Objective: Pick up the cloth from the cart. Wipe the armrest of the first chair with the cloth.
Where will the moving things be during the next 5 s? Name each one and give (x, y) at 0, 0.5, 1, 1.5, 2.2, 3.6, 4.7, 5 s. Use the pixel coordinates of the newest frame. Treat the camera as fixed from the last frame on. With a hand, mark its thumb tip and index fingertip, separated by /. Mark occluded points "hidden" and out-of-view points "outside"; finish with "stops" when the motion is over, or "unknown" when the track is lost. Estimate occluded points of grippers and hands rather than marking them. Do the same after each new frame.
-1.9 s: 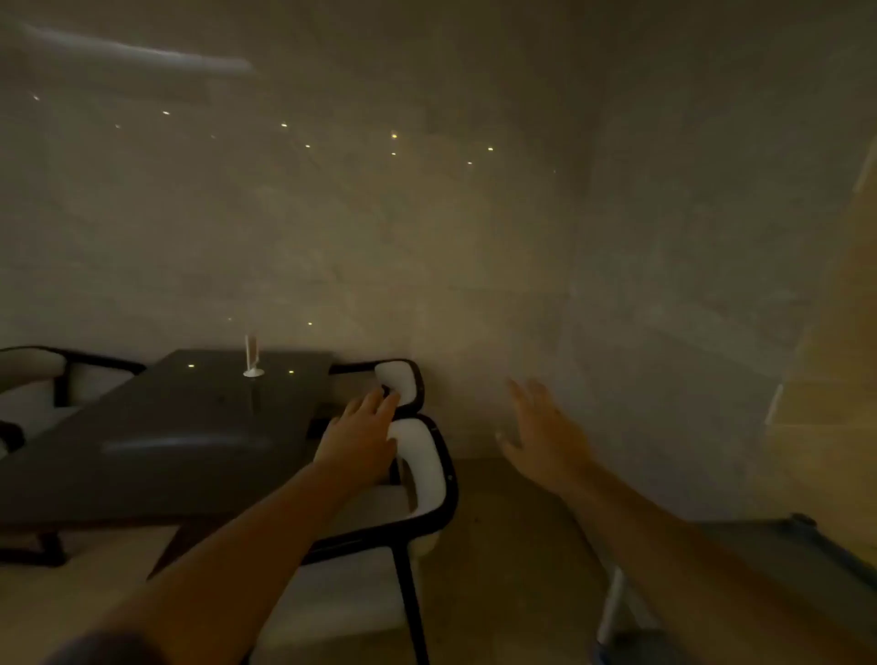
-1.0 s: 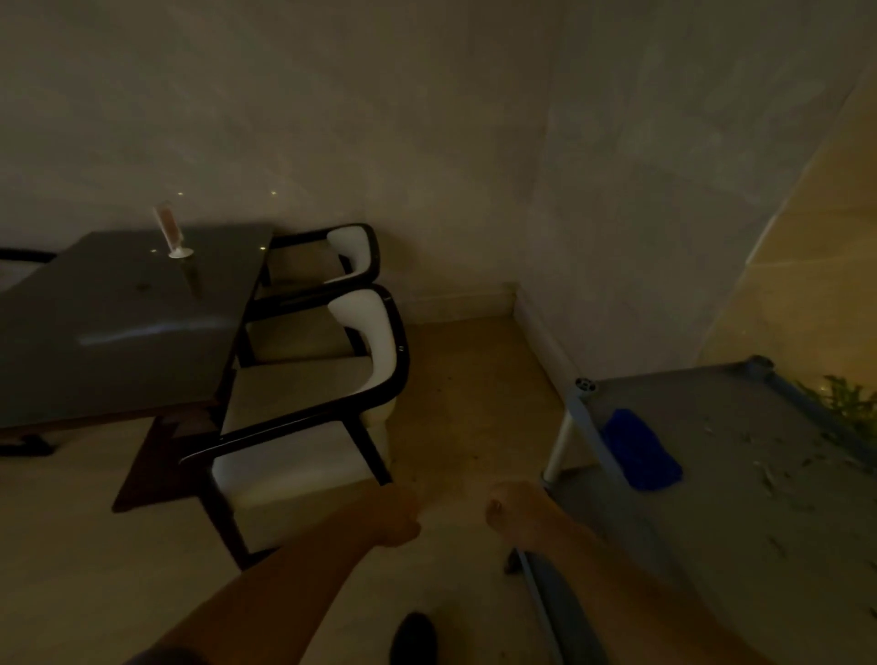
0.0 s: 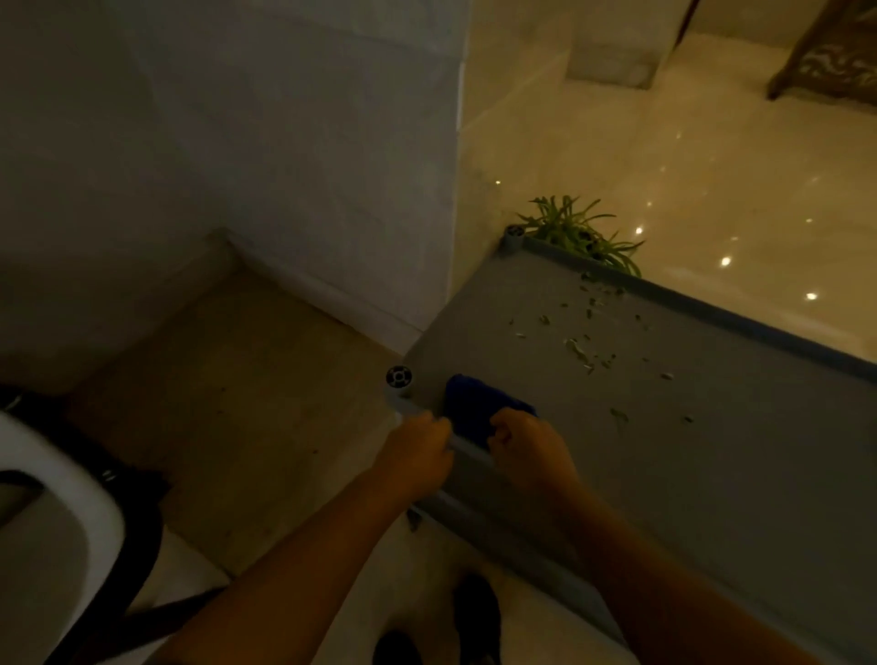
blue cloth: (480, 407) (492, 418) (474, 422) (302, 518) (154, 510) outside (145, 489) (175, 548)
left hand: (448, 444)/(441, 438) (470, 416)/(490, 373) (463, 417)/(457, 413) (284, 547)/(274, 514) (137, 526)/(122, 523) outside (116, 506)/(110, 514) (153, 568)/(150, 570)
right hand: (496, 433)/(491, 423) (492, 422)/(508, 389) (470, 425)/(477, 409) (290, 526)/(294, 505) (136, 511)/(142, 496) outside (135, 486)/(135, 475) (162, 539)/(170, 529)

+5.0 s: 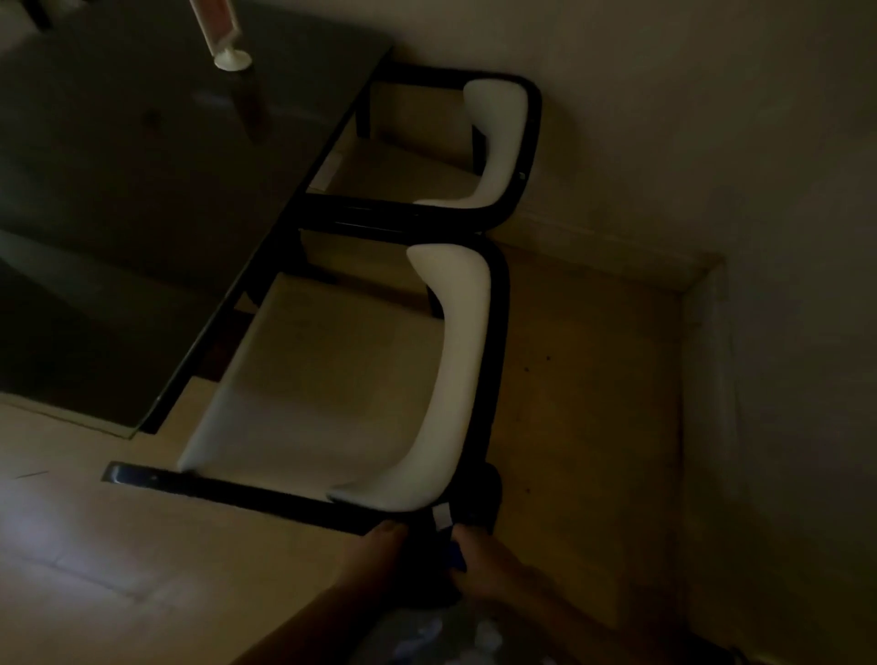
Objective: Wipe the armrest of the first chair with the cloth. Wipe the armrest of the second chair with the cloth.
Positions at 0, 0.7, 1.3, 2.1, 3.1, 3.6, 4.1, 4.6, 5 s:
blue cloth: (432, 553) (535, 444) (599, 292) (524, 191) (544, 91) (542, 91) (541, 138) (530, 212) (579, 134)
left hand: (412, 554)/(408, 538) (513, 449)/(500, 437) (585, 291)/(572, 287) (511, 181)/(503, 183) (530, 89)/(522, 85) (529, 86)/(525, 85) (528, 129)/(522, 132) (510, 210)/(505, 215) (561, 135)/(552, 128)
right hand: (440, 565)/(448, 543) (548, 445)/(555, 427) (610, 287)/(610, 276) (526, 189)/(531, 193) (545, 91)/(554, 93) (544, 90)/(549, 92) (540, 137)/(541, 138) (542, 206)/(543, 207) (587, 136)/(600, 127)

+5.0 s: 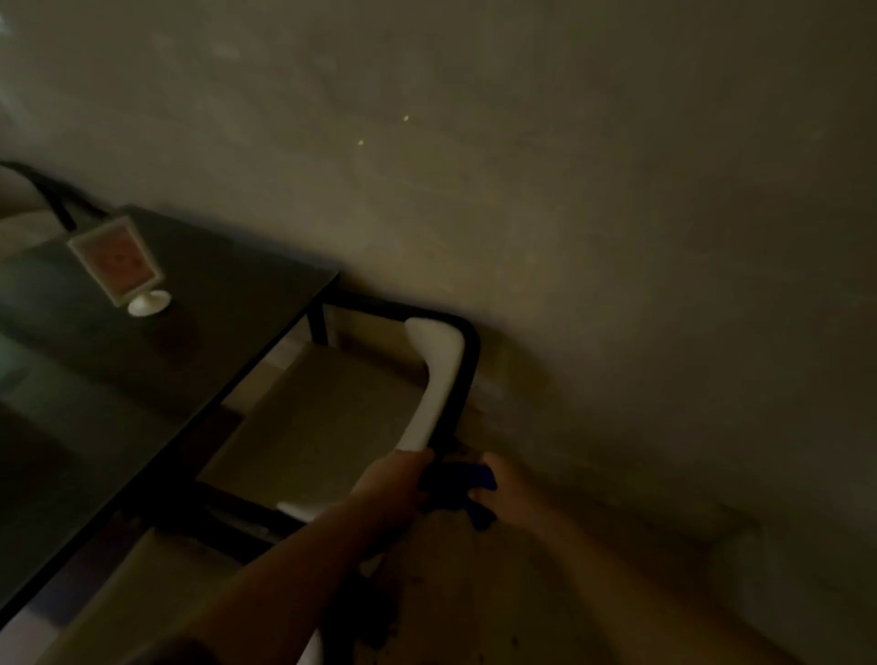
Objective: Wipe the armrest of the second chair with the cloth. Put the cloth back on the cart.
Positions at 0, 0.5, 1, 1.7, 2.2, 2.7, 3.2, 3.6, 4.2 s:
blue cloth: (458, 485) (619, 279) outside hidden hidden hidden hidden hidden hidden
left hand: (432, 486)/(429, 463) (599, 286)/(579, 281) outside/(852, 355) unknown
right hand: (470, 489)/(482, 488) (625, 274)/(653, 278) outside unknown

